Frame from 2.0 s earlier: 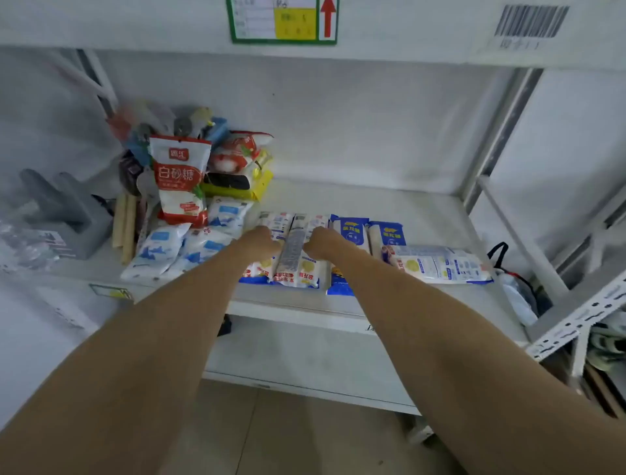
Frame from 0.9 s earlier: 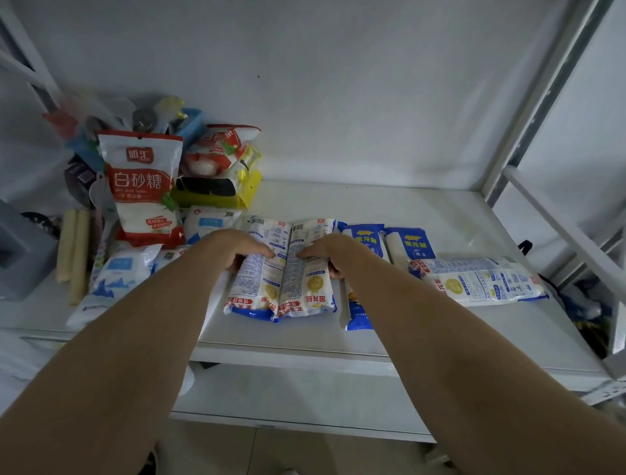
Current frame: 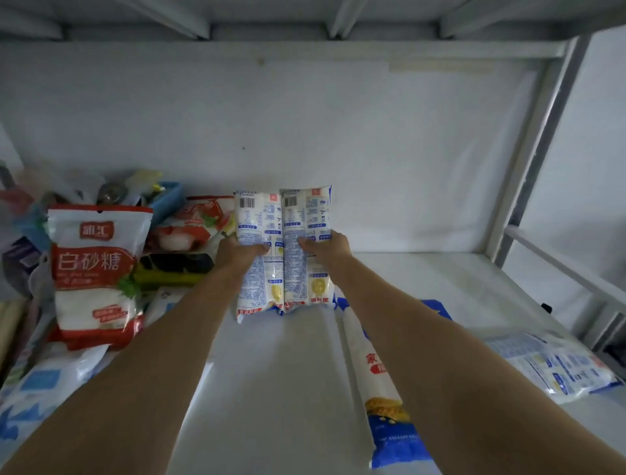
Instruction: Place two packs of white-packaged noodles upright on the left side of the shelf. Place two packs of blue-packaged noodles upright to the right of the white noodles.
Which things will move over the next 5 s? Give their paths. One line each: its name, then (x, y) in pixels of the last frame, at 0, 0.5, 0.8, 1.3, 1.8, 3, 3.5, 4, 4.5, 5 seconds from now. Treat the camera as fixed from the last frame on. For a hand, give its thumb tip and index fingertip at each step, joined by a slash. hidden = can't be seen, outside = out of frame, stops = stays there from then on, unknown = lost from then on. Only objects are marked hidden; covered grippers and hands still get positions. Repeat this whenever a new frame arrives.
blue and white noodle pack: (259, 253) (266, 224) (263, 225) (269, 221) stops
blue and white noodle pack: (307, 248) (308, 215) stops
blue and white noodle pack: (381, 377) (381, 377) (381, 377) (381, 377) (381, 377) (364, 270) (357, 223) (353, 218) stops
blue and white noodle pack: (439, 315) (439, 315) (439, 315) (439, 315) (439, 315) (426, 280) (406, 228) (399, 221) stops
left hand: (273, 249)/(263, 242) (266, 214)/(268, 210) (262, 218)/(264, 211) (287, 245)/(274, 226) (405, 325)/(370, 324) (382, 259)/(365, 244) (369, 218)/(354, 203) (359, 214)/(351, 206) (361, 222)/(337, 207) (455, 331)/(441, 319)
right hand: (297, 242)/(304, 239) (302, 211)/(306, 207) (302, 220)/(304, 215) (337, 235)/(352, 234) (459, 313)/(490, 315) (414, 254)/(417, 248) (406, 208)/(411, 207) (399, 200)/(404, 203) (416, 223)/(429, 221) (476, 310)/(478, 308)

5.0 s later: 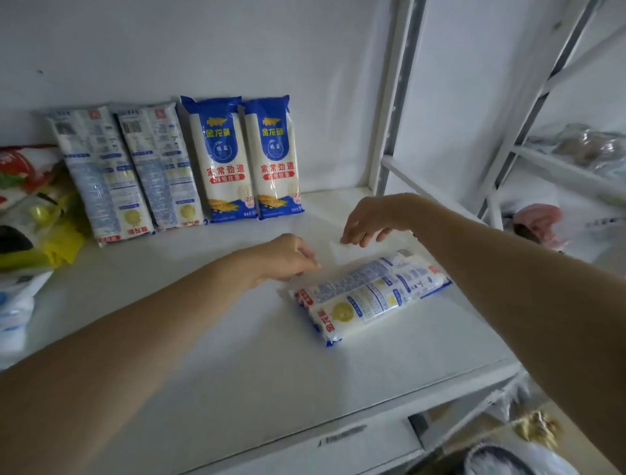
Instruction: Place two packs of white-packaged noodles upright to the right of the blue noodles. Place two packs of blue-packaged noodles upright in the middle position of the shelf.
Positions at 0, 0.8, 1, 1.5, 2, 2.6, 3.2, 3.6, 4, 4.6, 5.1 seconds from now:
blue and white noodle pack: (101, 174) (101, 174) (101, 174) (101, 174) (101, 174) (101, 174) (101, 174) (100, 175) (100, 175) (61, 155) (87, 166)
blue and white noodle pack: (370, 292) (358, 284) (358, 259) (345, 170) (325, 155) stops
left hand: (321, 267)/(313, 257) (374, 261)/(341, 266) (358, 253)/(343, 253) (337, 177)/(338, 166) (311, 159)/(314, 152) (304, 146)/(303, 139) (154, 168)/(154, 161) (90, 183)/(87, 172) (69, 168)/(86, 165) (23, 160)/(52, 161) (69, 171)/(70, 151)
right hand: (343, 242)/(348, 240) (369, 272)/(371, 280) (359, 246)/(368, 253) (355, 172)/(358, 167) (344, 160)/(336, 148) (324, 153)/(330, 140) (174, 163)/(174, 155) (115, 171)/(120, 167) (119, 158)/(123, 171) (98, 134)/(94, 152) (102, 161)/(107, 150)

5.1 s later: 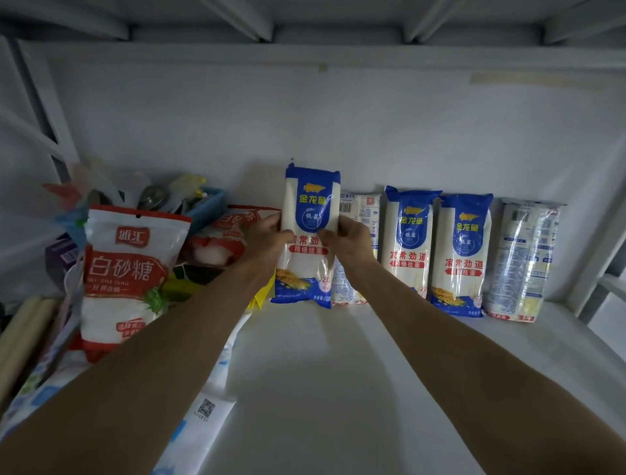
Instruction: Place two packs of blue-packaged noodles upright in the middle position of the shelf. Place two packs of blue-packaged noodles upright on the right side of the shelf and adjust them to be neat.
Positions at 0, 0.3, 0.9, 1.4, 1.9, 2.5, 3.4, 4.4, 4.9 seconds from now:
blue and white noodle pack: (523, 260) (523, 260) (523, 260) (523, 260) (523, 260) (523, 260) (523, 261) (559, 272) (542, 267)
left hand: (297, 239)/(299, 221) (296, 240)/(295, 222) (306, 240)/(296, 217) (338, 242)/(351, 262) (357, 237)/(351, 233) (345, 253)/(341, 238) (513, 279)/(491, 263) (523, 249)/(535, 276) (551, 266)/(521, 241)
right hand: (320, 234)/(323, 224) (316, 235)/(315, 227) (361, 230)/(355, 227) (379, 240)/(361, 263) (376, 232)/(375, 233) (371, 251)/(362, 233) (536, 264)/(538, 263) (600, 251)/(554, 282) (560, 257)/(565, 259)

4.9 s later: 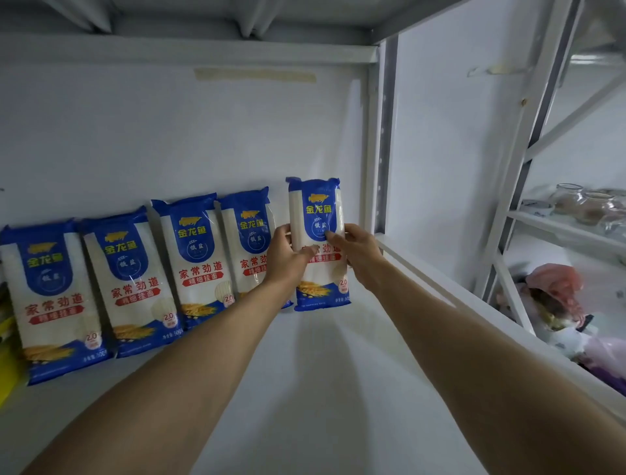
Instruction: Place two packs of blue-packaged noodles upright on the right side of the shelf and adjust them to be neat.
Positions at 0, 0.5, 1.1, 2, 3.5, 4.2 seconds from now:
left hand: (318, 243)/(296, 225) (307, 244)/(295, 233) (315, 265)/(293, 253) (264, 286)/(248, 259) (121, 334)/(121, 323) (123, 337)/(117, 318)
right hand: (325, 232)/(332, 232) (320, 236)/(325, 230) (319, 253)/(321, 261) (265, 287)/(279, 264) (166, 329)/(164, 325) (157, 328)/(162, 325)

